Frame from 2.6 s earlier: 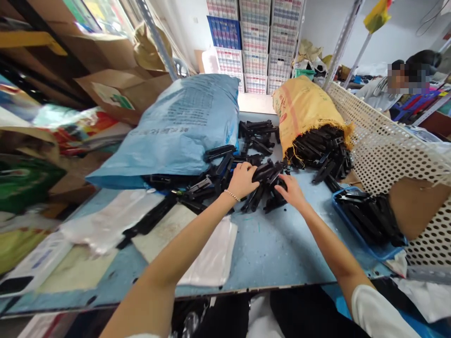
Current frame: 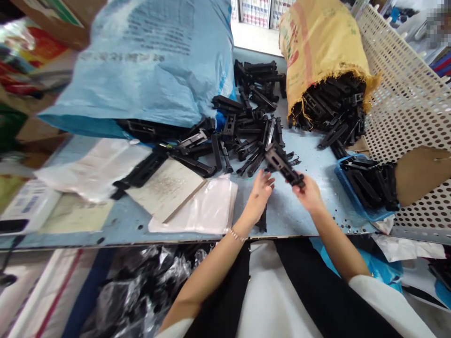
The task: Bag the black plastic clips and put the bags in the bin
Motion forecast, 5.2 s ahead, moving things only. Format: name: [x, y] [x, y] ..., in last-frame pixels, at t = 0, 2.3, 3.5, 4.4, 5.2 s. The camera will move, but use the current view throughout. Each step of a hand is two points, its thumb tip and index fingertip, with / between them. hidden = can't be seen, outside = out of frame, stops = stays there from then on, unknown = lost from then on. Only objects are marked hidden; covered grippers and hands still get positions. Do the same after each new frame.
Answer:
black plastic clip: hidden [275, 164] [244, 201] [244, 197] [248, 196]
left hand: [267, 186]/[267, 173] [244, 192]/[238, 186] [250, 186]/[249, 181] [245, 181]/[241, 180] [251, 180]/[243, 174]

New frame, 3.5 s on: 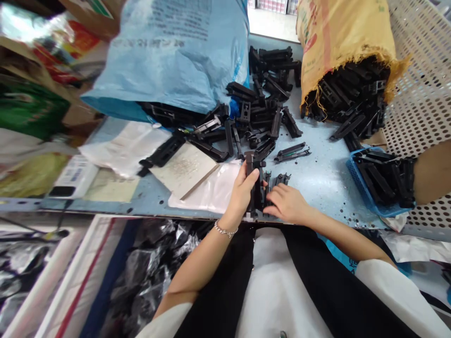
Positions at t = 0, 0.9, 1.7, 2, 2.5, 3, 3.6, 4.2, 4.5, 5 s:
black plastic clip: [254, 183] [253, 180] [257, 179] [255, 178] [256, 179] [261, 174] [264, 175] [250, 181] [250, 190] [261, 181]
black plastic clip: [292, 153] [292, 153] [292, 153] [292, 153] [292, 153] [292, 153] [292, 153] [292, 153] [287, 154] [282, 167]
left hand: [260, 168]/[258, 165] [255, 164]/[251, 164] [261, 163]/[254, 158] [259, 164]/[253, 158] [261, 163]/[255, 160] [267, 162]/[258, 151] [268, 163]/[261, 155] [256, 184]/[243, 164] [254, 177]/[254, 171] [282, 179]/[271, 158]
right hand: [263, 204]/[270, 203] [262, 197]/[268, 196] [269, 189]/[272, 203] [264, 196]/[270, 206] [263, 202]/[269, 201] [270, 198]/[273, 195] [269, 196]/[276, 197] [261, 203]/[267, 214] [296, 158]/[289, 145] [287, 181]/[287, 167]

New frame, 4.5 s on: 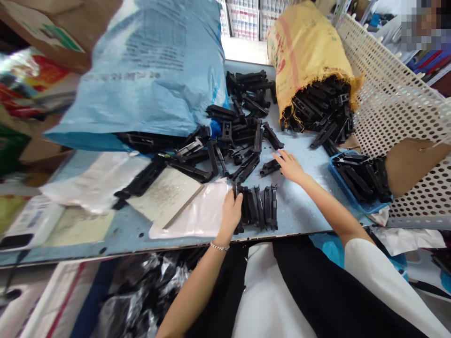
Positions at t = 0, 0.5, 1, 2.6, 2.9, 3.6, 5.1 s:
black plastic clip: [238, 207] [247, 197] [247, 197] hidden hidden hidden hidden
black plastic clip: [272, 166] [266, 180] [266, 197] [243, 194] [240, 207] [254, 204] hidden
left hand: [241, 193]/[241, 187] [267, 192]/[255, 172] [270, 201]/[260, 177] [242, 192]/[238, 177] [239, 196]/[237, 186] [264, 208]/[253, 191] [263, 174]/[247, 160]
right hand: [281, 168]/[273, 156] [273, 192]/[272, 179] [274, 183]/[277, 189] [255, 214]/[261, 223] [279, 195]/[282, 192] [288, 195]/[295, 182] [269, 193]/[267, 186]

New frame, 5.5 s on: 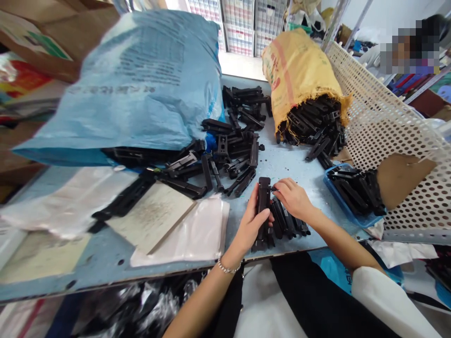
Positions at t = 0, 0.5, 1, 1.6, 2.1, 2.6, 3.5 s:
black plastic clip: [263, 208] [255, 213] [248, 214] [246, 223] [245, 226] [238, 227] [242, 228]
left hand: [268, 207]/[256, 185] [258, 209]/[252, 187] [251, 209]/[245, 188] [249, 216]/[246, 195] [247, 224]/[241, 200] [241, 220]/[235, 201] [246, 219]/[244, 210]
right hand: [274, 192]/[273, 192] [264, 196]/[269, 199] [255, 197]/[266, 199] [254, 206]/[264, 207] [254, 210]/[263, 210] [247, 240]/[257, 240] [286, 220]/[285, 207]

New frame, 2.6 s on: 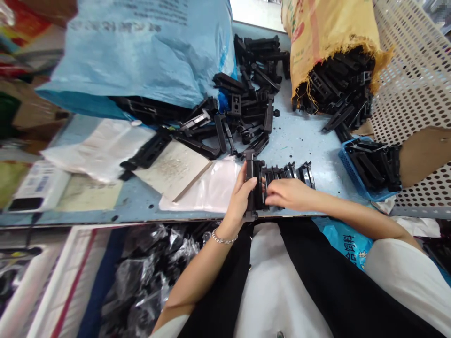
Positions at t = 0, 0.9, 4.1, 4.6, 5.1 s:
left hand: [257, 178]/[249, 162] [259, 181]/[257, 175] [245, 188]/[246, 183] stops
right hand: [263, 196]/[270, 198] [296, 188]/[297, 176] unknown

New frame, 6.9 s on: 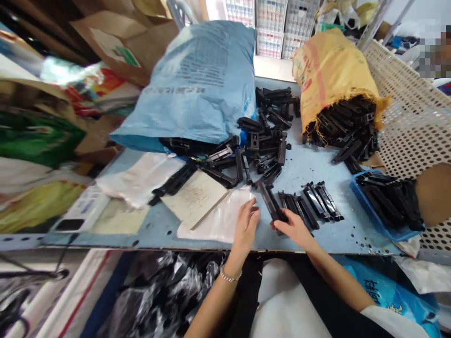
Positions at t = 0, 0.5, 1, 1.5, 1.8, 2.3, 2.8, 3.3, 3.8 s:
bunch of black plastic clips: [272, 206] [266, 191] [245, 178] [245, 179] [244, 224] [250, 209] [150, 309] hidden hidden
bunch of black plastic clips: [290, 208] [290, 208] [290, 208] [290, 208] [290, 208] [290, 208] [290, 208] [279, 214] [261, 202]
clear plastic bag: [225, 218] [227, 217] [223, 221] [223, 220] [233, 208] [246, 209] [155, 297] hidden hidden
left hand: [260, 213]/[254, 203] [235, 212]/[231, 217] [238, 217]/[231, 220] [209, 220]/[219, 216] [218, 219]/[228, 200] [252, 243]/[265, 222] [148, 309]/[161, 293] [241, 221]/[241, 220] [236, 216]/[232, 218]
right hand: [273, 222]/[272, 216] [271, 206]/[265, 209] [253, 191]/[242, 196] [252, 195]/[246, 198] [260, 221]/[248, 241] [254, 229]/[255, 224] [275, 227]/[274, 220] [285, 226]/[287, 208] [266, 210]/[261, 212]

